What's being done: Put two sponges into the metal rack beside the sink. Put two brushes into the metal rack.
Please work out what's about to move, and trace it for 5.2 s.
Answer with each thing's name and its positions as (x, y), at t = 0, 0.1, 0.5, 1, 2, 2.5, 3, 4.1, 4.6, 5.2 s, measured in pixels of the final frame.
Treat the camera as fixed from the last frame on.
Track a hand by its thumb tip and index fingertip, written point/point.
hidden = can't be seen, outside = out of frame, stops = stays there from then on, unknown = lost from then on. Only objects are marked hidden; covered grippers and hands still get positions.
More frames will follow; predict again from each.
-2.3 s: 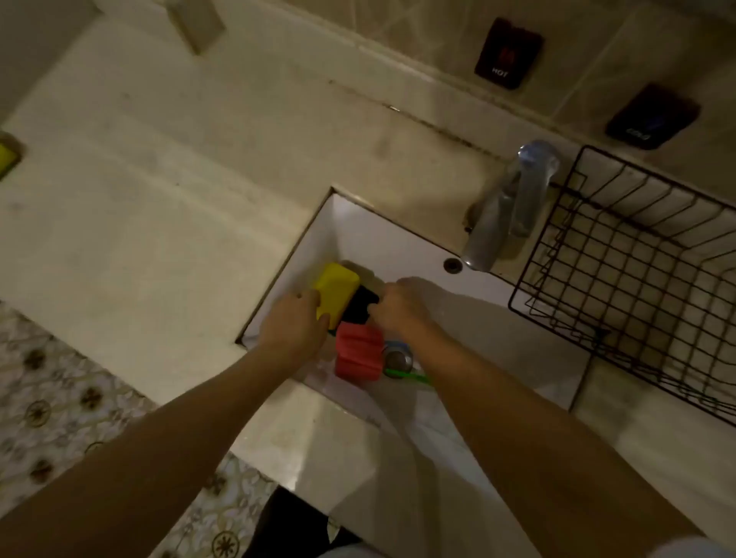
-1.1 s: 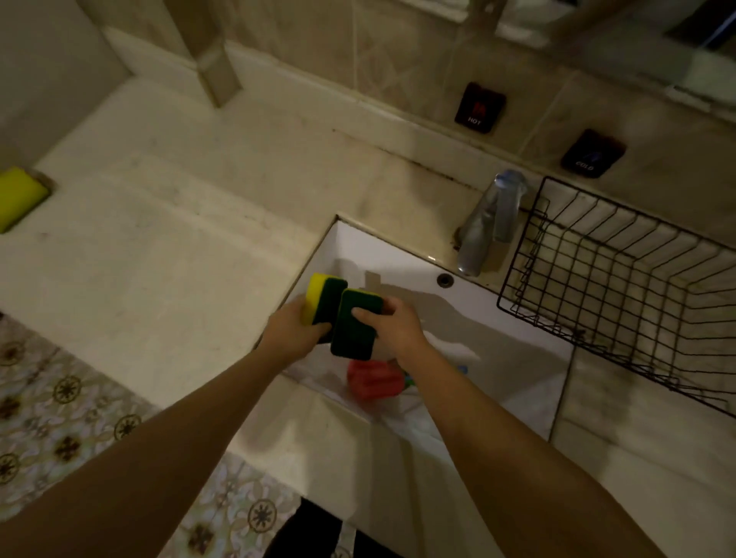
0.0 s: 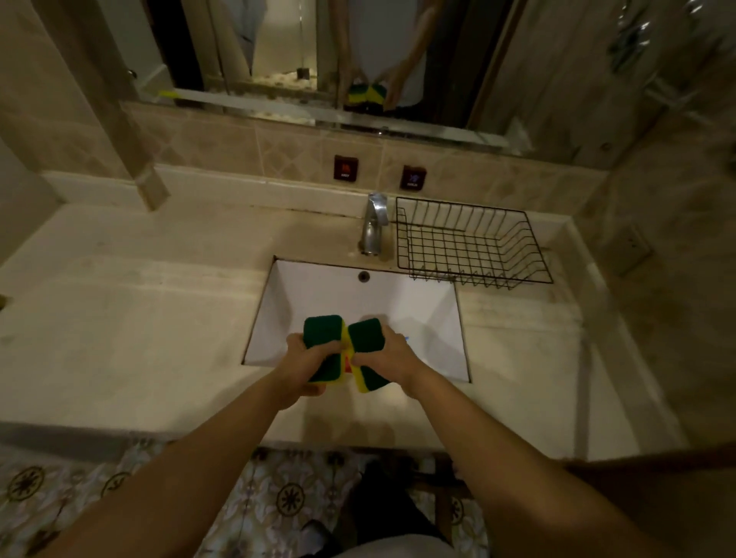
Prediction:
yellow and green sponge: (325, 345) (335, 346) (359, 316) (408, 272) (434, 246) (433, 243) (434, 237) (432, 218) (430, 223) (431, 224)
yellow and green sponge: (368, 352) (376, 353) (409, 326) (452, 271) (424, 230) (417, 235) (428, 238) stops
left hand: (343, 346)/(316, 339) (358, 353)/(322, 337) (369, 331)/(348, 308) (399, 284)/(401, 252) (424, 259)/(429, 230) (423, 256)/(427, 227) (426, 250)/(425, 224) (413, 254)/(407, 237) (412, 256)/(406, 240) (400, 273)/(396, 282)
right hand: (350, 363)/(361, 329) (357, 358)/(369, 329) (400, 339)/(414, 310) (451, 286)/(457, 257) (430, 239)/(422, 226) (425, 242)/(417, 222) (442, 246)/(429, 221) (443, 232)/(440, 220) (441, 238)/(437, 222) (407, 274)/(404, 276)

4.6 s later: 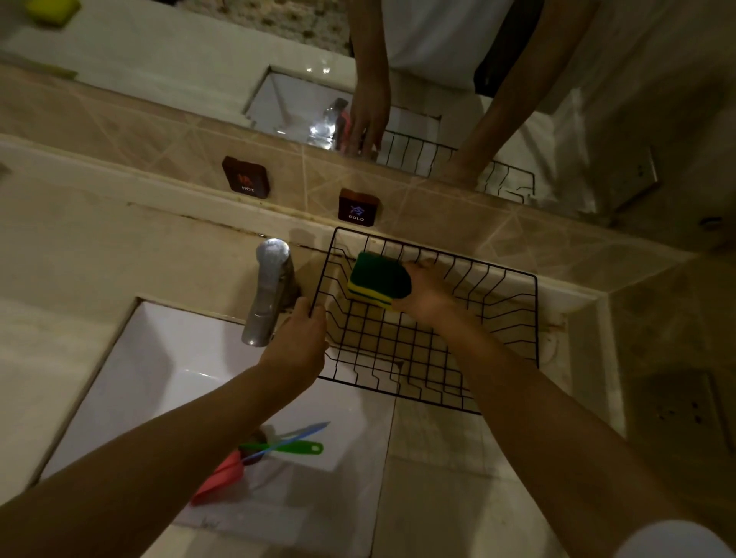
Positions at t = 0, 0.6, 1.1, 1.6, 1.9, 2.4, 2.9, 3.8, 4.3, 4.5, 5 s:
red sponge brush with green handle: (247, 449) (247, 449) (222, 442) (232, 412) (223, 419) (204, 430) (279, 414) (334, 373) (343, 376) (342, 374) (356, 360)
red sponge brush with blue handle: (228, 472) (228, 472) (220, 471) (247, 410) (243, 411) (236, 424) (320, 406) (377, 325) (379, 321) (379, 322) (374, 329)
left hand: (328, 345)/(325, 314) (282, 394)/(273, 408) (262, 463)/(271, 477) (254, 462)/(266, 461) (240, 446)/(251, 443) (235, 475)/(237, 471) (311, 471)/(317, 463) (370, 405)/(377, 399) (379, 404)/(386, 401) (379, 399)/(385, 400) (389, 396)/(400, 380)
right hand: (390, 306)/(394, 273) (296, 396)/(291, 396) (261, 458)/(269, 440) (256, 453)/(263, 461) (246, 469)/(253, 472) (255, 461)/(250, 465) (340, 455)/(332, 442) (411, 334)/(404, 329) (412, 335)/(401, 326) (410, 332)/(404, 328) (367, 378)/(363, 385)

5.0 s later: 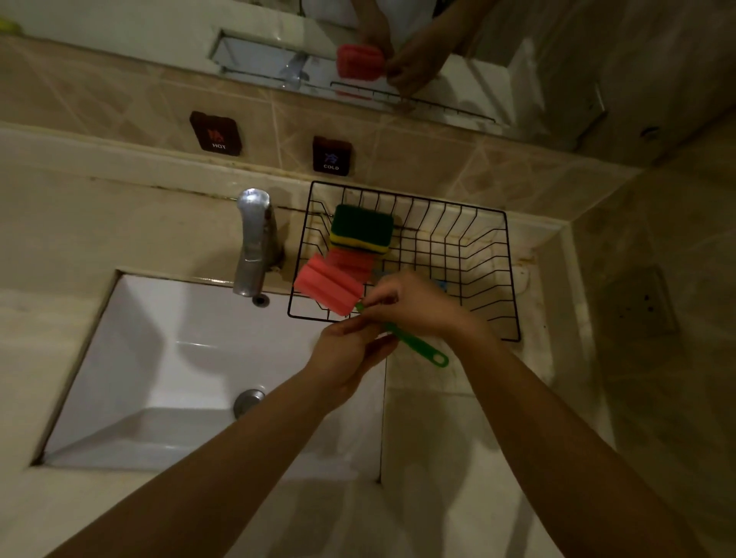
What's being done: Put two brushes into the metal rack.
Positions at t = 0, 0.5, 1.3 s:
red sponge brush with green handle: (347, 298) (364, 271) (361, 298)
left hand: (382, 321)/(390, 308) (331, 323)/(337, 323) (321, 322)/(330, 323)
right hand: (360, 309)/(357, 314) (383, 277)/(377, 277) (380, 295)/(377, 300)

